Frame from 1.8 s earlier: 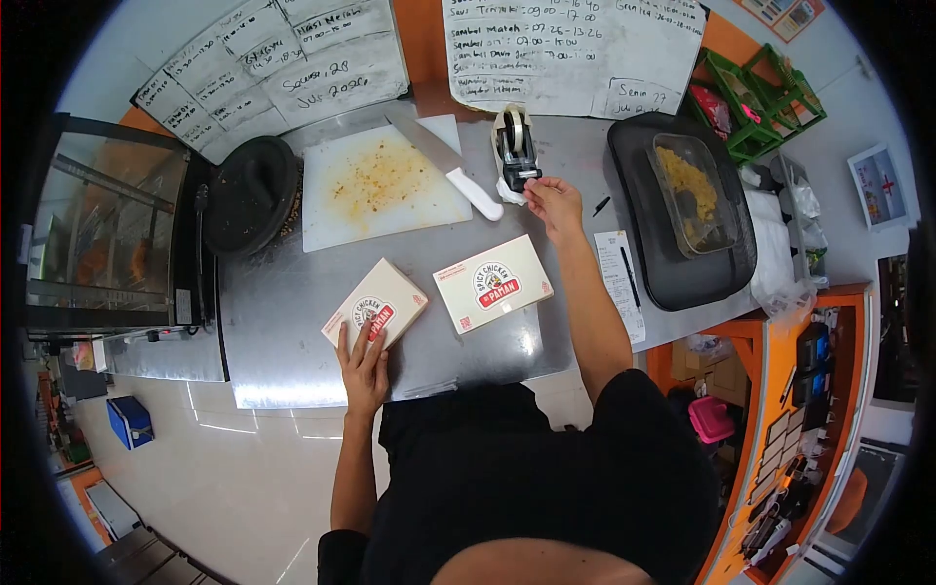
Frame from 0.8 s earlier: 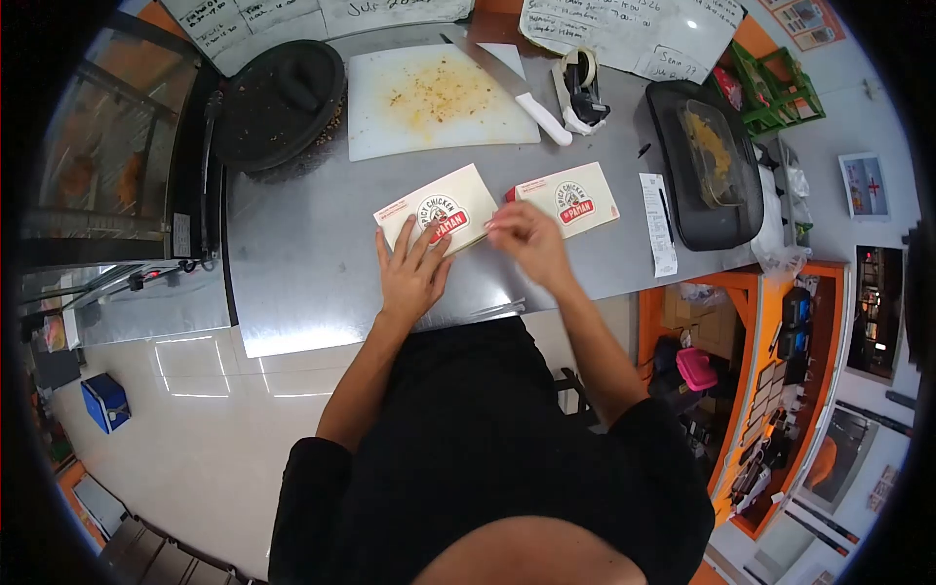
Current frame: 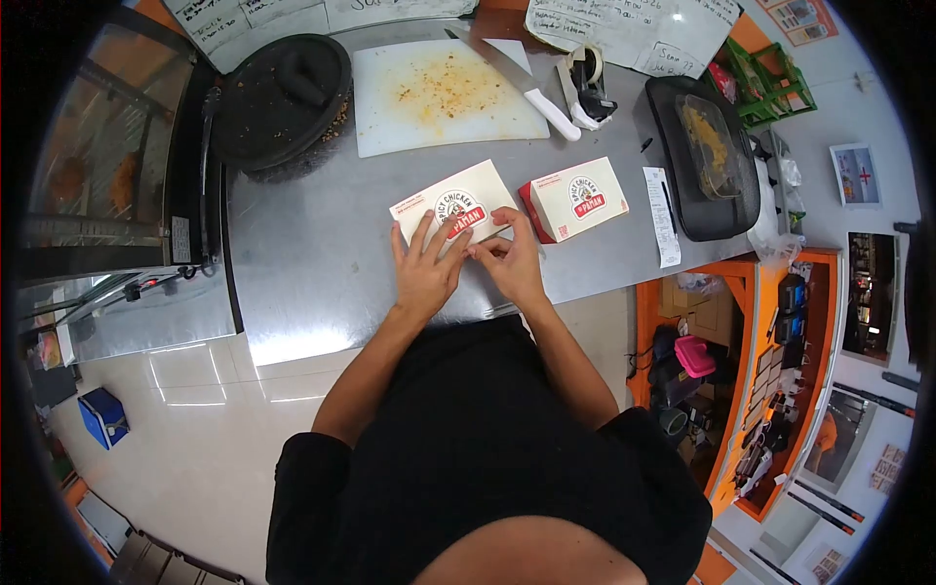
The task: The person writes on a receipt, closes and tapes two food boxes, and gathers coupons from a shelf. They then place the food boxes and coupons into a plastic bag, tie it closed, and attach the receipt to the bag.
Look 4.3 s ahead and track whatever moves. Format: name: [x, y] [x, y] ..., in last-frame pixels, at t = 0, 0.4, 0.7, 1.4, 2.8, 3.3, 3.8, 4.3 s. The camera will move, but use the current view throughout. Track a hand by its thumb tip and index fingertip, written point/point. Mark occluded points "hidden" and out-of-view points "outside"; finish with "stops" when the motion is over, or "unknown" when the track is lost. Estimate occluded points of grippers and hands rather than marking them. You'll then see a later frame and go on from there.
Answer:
cream and red chicken box: [455, 211] [457, 209] [459, 210] [548, 191] hidden hidden [619, 179] [619, 179]
left hand: [464, 253]/[467, 231] [463, 252]/[468, 230] [470, 249]/[469, 233] [536, 220]/[575, 153] [797, 376]/[792, 371] [786, 388]/[783, 383] [814, 412]/[808, 417] [829, 431]/[825, 436]
right hand: [474, 249]/[492, 215] [480, 251]/[496, 249] [480, 250]/[493, 252] [644, 316]/[645, 315] [755, 464]/[756, 473] [752, 468]/[752, 478] [789, 447]/[789, 450] [767, 352]/[769, 345]

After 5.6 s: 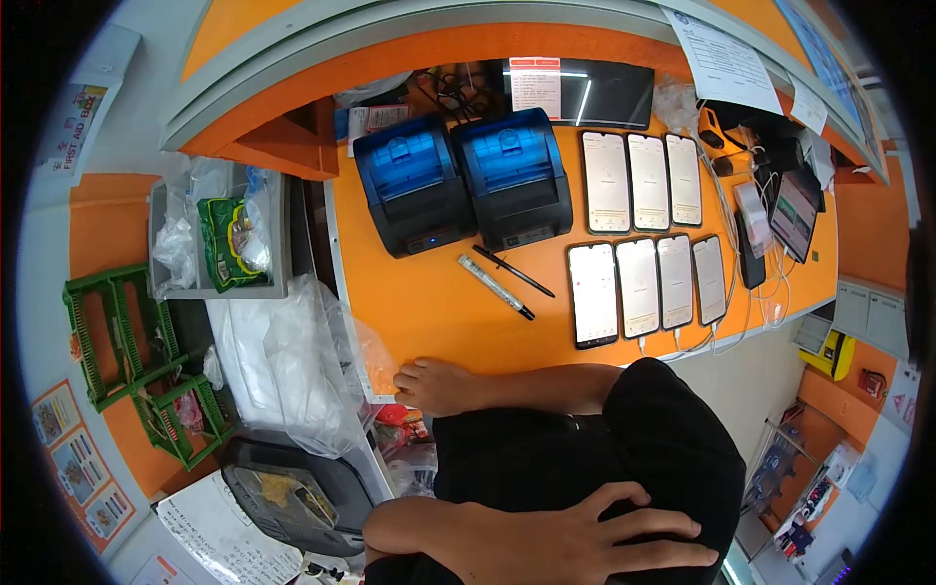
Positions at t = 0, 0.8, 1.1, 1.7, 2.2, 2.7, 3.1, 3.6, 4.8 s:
left hand: outside outside outside/[647, 578] [432, 554]/[466, 515] [364, 510]/[346, 495] [302, 443]/[286, 440] [302, 468]/[291, 467] [371, 560]/[376, 562] [310, 423]/[301, 418]
right hand: [417, 404]/[408, 395] [410, 403]/[408, 395] [411, 403]/[407, 394] [396, 405]/[390, 401] [318, 362]/[299, 356] [324, 379]/[309, 371] [294, 413]/[275, 406] [325, 390]/[314, 381] [299, 387]/[293, 381]

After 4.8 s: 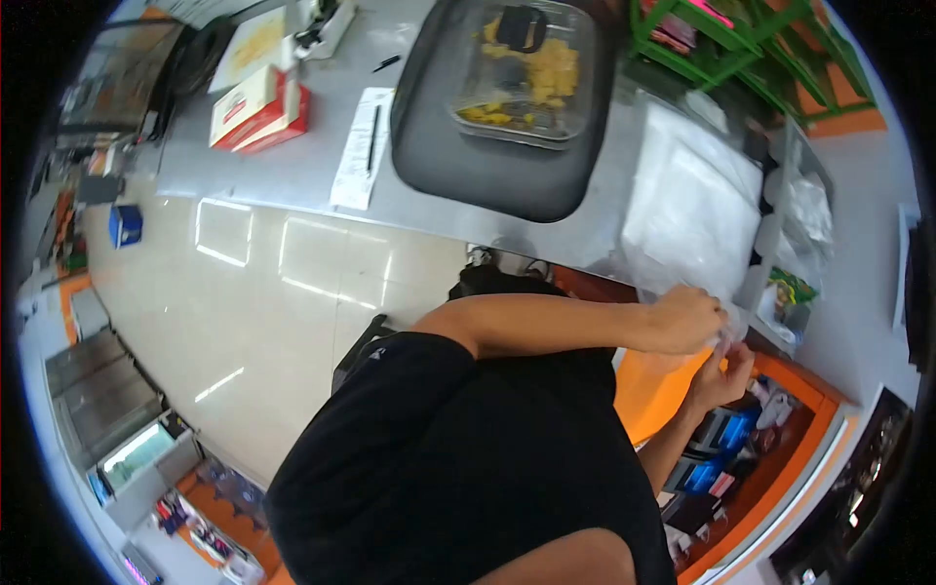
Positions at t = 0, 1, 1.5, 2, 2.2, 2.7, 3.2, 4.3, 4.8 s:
clear plastic carrier bag: hidden hidden [705, 306] [716, 323] [712, 323] [738, 378] [759, 444] [230, 311] [197, 272]
left hand: [705, 339]/[708, 322] [697, 349]/[701, 340] [694, 348]/[708, 338] [670, 310]/[684, 297] [669, 308]/[682, 297] [678, 326]/[673, 308] [691, 407]/[699, 405] [211, 373]/[213, 356] [193, 275]/[196, 275]
right hand: [724, 339]/[730, 341] [692, 300]/[699, 291] [689, 303]/[694, 292] [710, 365]/[713, 355] [703, 356]/[702, 350] [790, 432]/[792, 420] [849, 472]/[862, 460] [236, 238]/[241, 237] [198, 292]/[207, 280]

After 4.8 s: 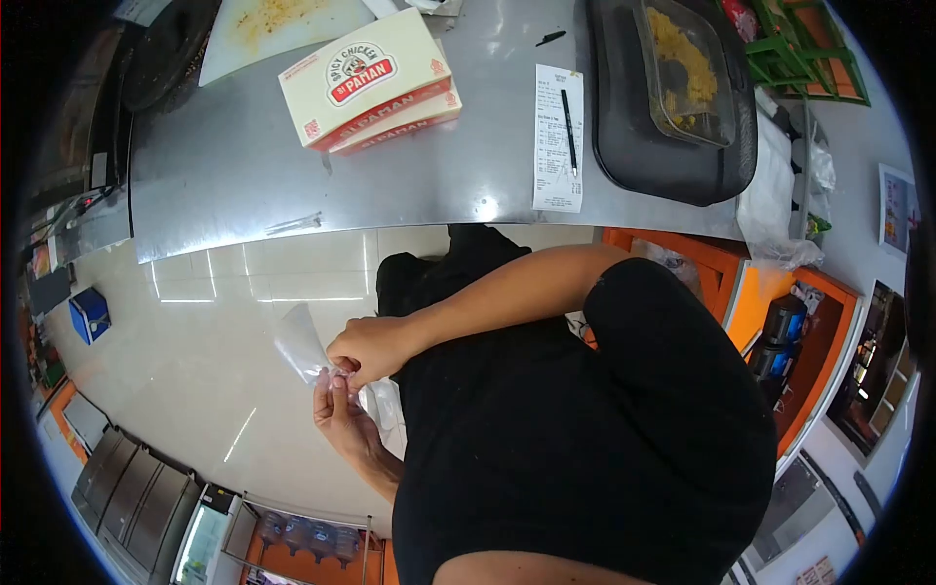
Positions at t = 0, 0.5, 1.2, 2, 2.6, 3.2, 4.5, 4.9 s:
clear plastic carrier bag: [331, 366] [266, 319] [285, 317] [286, 349] [266, 343] [213, 370] [326, 369] [388, 371]
thin clear plastic strip: [295, 222] [295, 222] [295, 222] [295, 222] [293, 223] [249, 94] stops
left hand: [329, 373]/[330, 371] [264, 344]/[263, 342] [284, 335]/[288, 334] [219, 374]/[217, 380] [232, 357]/[237, 360] [202, 394]/[196, 380] [257, 360]/[260, 345] [289, 381]/[292, 356]
right hand: [354, 394]/[355, 369] [273, 358]/[283, 360] [291, 359]/[300, 351] [352, 292]/[353, 298] [293, 249]/[287, 233] [243, 342]/[208, 294] [414, 368]/[411, 339] [491, 334]/[492, 306]

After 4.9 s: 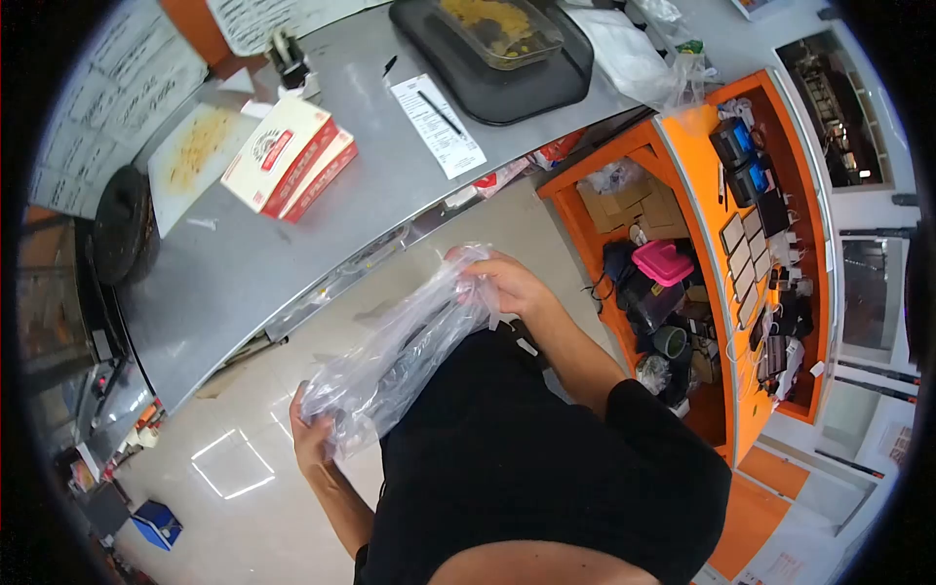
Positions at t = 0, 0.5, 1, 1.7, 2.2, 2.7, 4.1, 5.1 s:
cream and red chicken box: [278, 154] [278, 154] [278, 154] [278, 154] [248, 152] [215, 322] hidden [291, 233]
cream and red chicken box: [316, 174] [316, 174] [316, 174] [316, 174] [316, 174] [316, 174] [160, 335] [251, 244]
clear plastic carrier bag: [398, 351] [455, 322] [375, 301] [280, 301] [249, 278] [254, 283] [217, 271] [241, 187]
left hand: [319, 408]/[314, 385] [344, 365]/[331, 342] [320, 365]/[292, 321] [231, 348]/[209, 313] [202, 322]/[187, 295] [212, 353]/[189, 318] [172, 369]/[147, 321] [216, 270]/[200, 258]
right hand: [463, 270]/[451, 252] [525, 264]/[493, 243] [429, 265]/[398, 212] [328, 262]/[266, 233] [257, 168]/[193, 146] [224, 340]/[171, 308] [163, 367]/[113, 295] [244, 148]/[249, 131]

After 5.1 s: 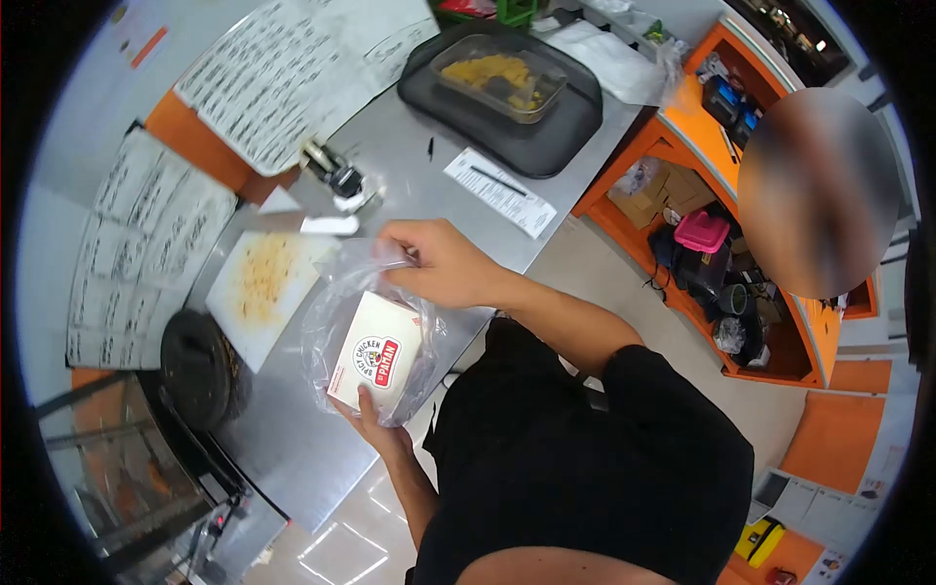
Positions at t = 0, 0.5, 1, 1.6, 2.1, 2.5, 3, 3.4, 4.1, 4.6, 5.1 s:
cream and red chicken box: [409, 333] [411, 296] stops
cream and red chicken box: [374, 355] [396, 303] stops
clear plastic carrier bag: [363, 307] [447, 167] [447, 167] [447, 167] [447, 167] [447, 167] [319, 378] [328, 374] [370, 192] stops
small crumpled clear plastic gloves: hidden outside outside outside outside [573, 29] hidden hidden hidden hidden hidden

